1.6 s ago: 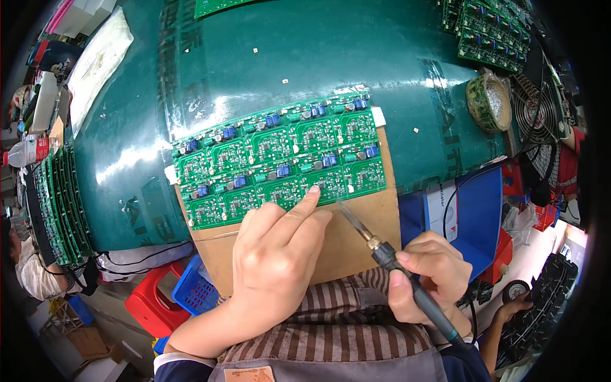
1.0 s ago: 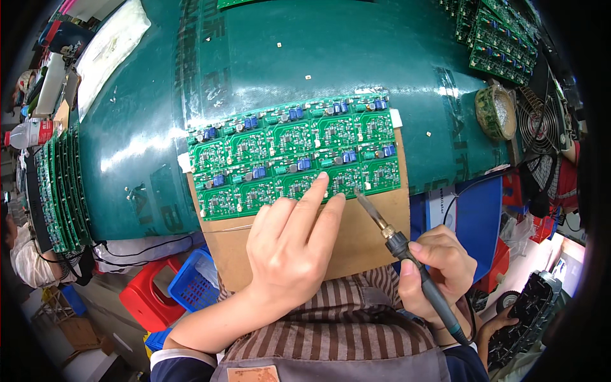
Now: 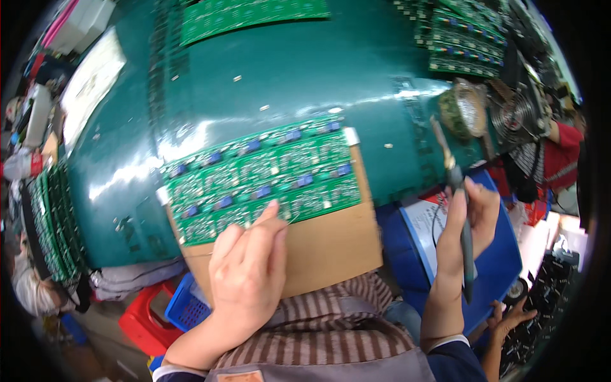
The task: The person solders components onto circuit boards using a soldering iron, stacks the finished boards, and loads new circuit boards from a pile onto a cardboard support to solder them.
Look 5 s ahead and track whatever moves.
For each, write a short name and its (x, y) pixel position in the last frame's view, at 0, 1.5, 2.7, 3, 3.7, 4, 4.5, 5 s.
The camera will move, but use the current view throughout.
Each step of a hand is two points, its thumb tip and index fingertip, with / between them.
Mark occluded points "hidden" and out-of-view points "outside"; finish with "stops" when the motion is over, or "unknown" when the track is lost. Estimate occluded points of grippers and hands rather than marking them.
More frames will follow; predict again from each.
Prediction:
soldering iron: (459, 196) (298, 288) (251, 297) (320, 222) (424, 14) (520, 14) outside outside
brown cardboard support sheet: (296, 231) (296, 231) (296, 231) (296, 231) (276, 207) (232, 135) (239, 129) (226, 50)
green circuit board panel: (262, 179) (262, 179) (262, 179) (262, 179) (356, 41) outside outside outside
left hand: (273, 232)/(275, 225) (224, 247)/(221, 239) (203, 253)/(200, 243) (202, 260)/(202, 254) (171, 259)/(166, 236) (162, 180)/(151, 164) (181, 174)/(177, 177) (158, 137)/(161, 129)
right hand: (456, 195)/(464, 184) (297, 291)/(299, 278) (253, 301)/(251, 288) (276, 282)/(290, 226) (410, 97)/(427, 33) (497, 34)/(515, 6) unknown

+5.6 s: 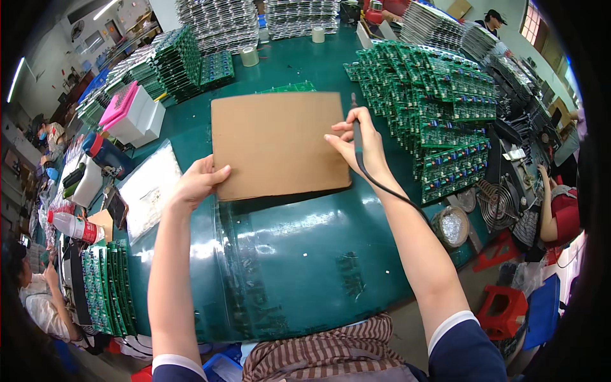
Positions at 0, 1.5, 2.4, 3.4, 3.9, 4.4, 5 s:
soldering iron: (357, 132) (333, 82) (338, 86) (385, 252) (366, 290) (395, 294) (299, 336)
brown cardboard support sheet: (280, 145) (271, 91) (270, 93) (300, 310) (304, 329) stops
green circuit board panel: (289, 89) hidden hidden (296, 272) (297, 286) (302, 290) (301, 291)
left hand: (231, 167)/(234, 156) (233, 106)/(228, 110) (234, 106)/(230, 110) (223, 295)/(213, 288) (230, 335)/(236, 315) (234, 340)/(247, 311) (234, 298)/(235, 297)
right hand: (330, 134)/(350, 122) (310, 88)/(325, 78) (310, 89)/(325, 79) (365, 269)/(376, 257) (364, 308)/(360, 301) (387, 318)/(389, 309) (296, 338)/(300, 321)

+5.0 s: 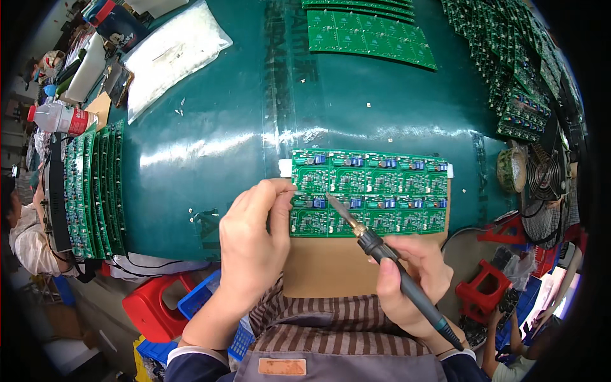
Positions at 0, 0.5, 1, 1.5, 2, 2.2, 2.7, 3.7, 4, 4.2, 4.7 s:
soldering iron: (385, 258) (371, 248) (399, 256) (404, 249) (402, 246) (401, 248) (434, 248) (515, 219) (483, 242) (461, 243) (454, 243)
thin solder wire: hidden (297, 194) (316, 196) (332, 198) (333, 198) (338, 199) (369, 201) (384, 206) (398, 207) stops
left hand: (283, 193)/(285, 190) (300, 196)/(294, 192) (309, 201)/(305, 195) (335, 201)/(330, 196) (335, 198)/(330, 195) (337, 198)/(334, 195) (362, 205)/(365, 199) (376, 211)/(379, 209) (395, 211)/(398, 205) (395, 205)/(395, 201) (393, 206)/(396, 200)
right hand: (378, 262)/(389, 235) (363, 257)/(379, 236) (392, 260)/(409, 247) (400, 253)/(413, 242) (399, 252)/(412, 240) (397, 254)/(410, 240) (431, 253)/(444, 241) (517, 223)/(520, 220) (484, 246)/(493, 238) (459, 247)/(469, 237) (450, 248)/(462, 236)

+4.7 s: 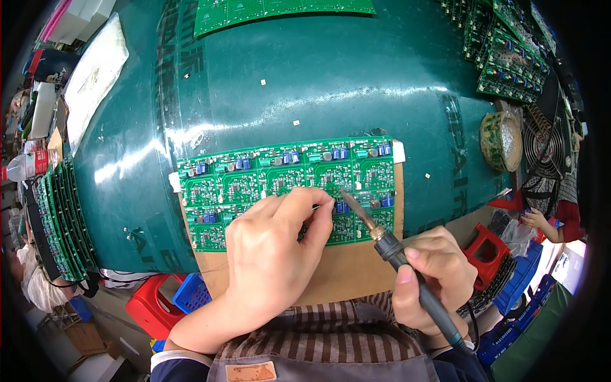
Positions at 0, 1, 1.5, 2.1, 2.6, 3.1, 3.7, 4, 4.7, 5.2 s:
soldering iron: (400, 262) (430, 255) (427, 294) (418, 307) (425, 297) (423, 297) (496, 236) (426, 296) (490, 249) (456, 271)
thin solder wire: (320, 205) (254, 253) (263, 270) (250, 274) (248, 281) (257, 273) (253, 276) (252, 275) (250, 277) (242, 276)
left hand: (317, 208)/(317, 201) (360, 204)/(360, 204) (353, 247)/(358, 243) (336, 254)/(341, 254) (346, 251)/(351, 250) (354, 241)/(360, 238) (348, 243)/(349, 241) (349, 243)/(351, 240) (350, 244)/(352, 244) (330, 248)/(335, 247)
right hand: (395, 267)/(411, 254) (426, 263)/(442, 250) (423, 299)/(437, 287) (409, 310)/(424, 300) (420, 303)/(436, 292) (418, 300)/(434, 291) (496, 241)/(503, 234) (422, 300)/(437, 291) (491, 256)/(498, 247) (456, 277)/(469, 264)

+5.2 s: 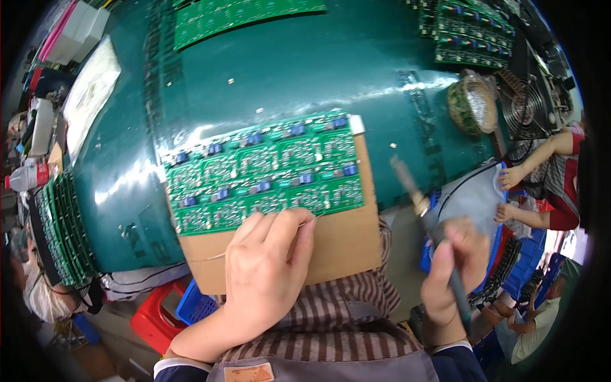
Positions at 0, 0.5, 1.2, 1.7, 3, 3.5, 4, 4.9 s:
soldering iron: (439, 239) (371, 274) (358, 284) (331, 282) (290, 297) (247, 292) (308, 288) (271, 139)
green circuit board panel: (264, 175) (264, 175) (264, 175) (264, 175) (264, 175) (264, 175) (264, 175) (236, 175)
thin solder wire: (218, 256) (209, 259) (193, 262) (256, 230) (228, 239) (194, 238) (198, 235) (166, 226)
left hand: (302, 227)/(304, 223) (289, 227)/(288, 225) (271, 232)/(268, 230) (262, 231)/(255, 230) (228, 242)/(224, 240) (194, 239)/(189, 234) (199, 238)/(195, 235) (183, 228)/(167, 212)
right hand: (441, 246)/(453, 228) (369, 279)/(379, 264) (357, 287)/(365, 273) (330, 289)/(335, 272) (291, 300)/(290, 284) (250, 297)/(247, 284) (310, 288)/(315, 279) (265, 228)/(260, 152)

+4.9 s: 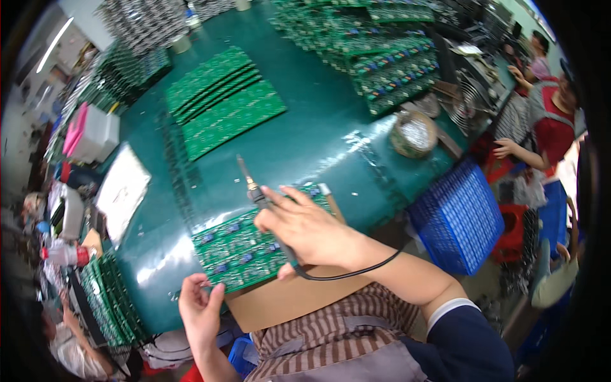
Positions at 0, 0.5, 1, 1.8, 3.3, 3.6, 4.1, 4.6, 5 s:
soldering iron: (269, 215) (344, 108) (420, 46) (402, 13) (262, 30) (255, 36) (263, 40) (256, 43) (245, 46)
brown cardboard support sheet: (282, 291) (283, 268) (276, 255) (243, 237) (183, 64) (192, 66) (205, 70) (199, 69) (195, 69)
green circuit board panel: (253, 244) (310, 146) (382, 2) (370, 16) (381, 9) stops
left hand: (221, 287)/(207, 278) (248, 342)/(228, 292) (210, 305)/(202, 288) (168, 265)/(163, 259) (152, 105)/(152, 105) (161, 96)/(156, 99) (176, 96)/(167, 101) (178, 97)/(175, 103) (161, 105)/(164, 105)
right hand: (279, 274)/(264, 224) (363, 166)/(353, 137) (409, 76)/(417, 48) (397, 34)/(391, 6) (237, 44)/(250, 27) (234, 47)/(245, 33) (242, 51)/(252, 39) (246, 53)/(255, 39) (233, 54)/(248, 40)

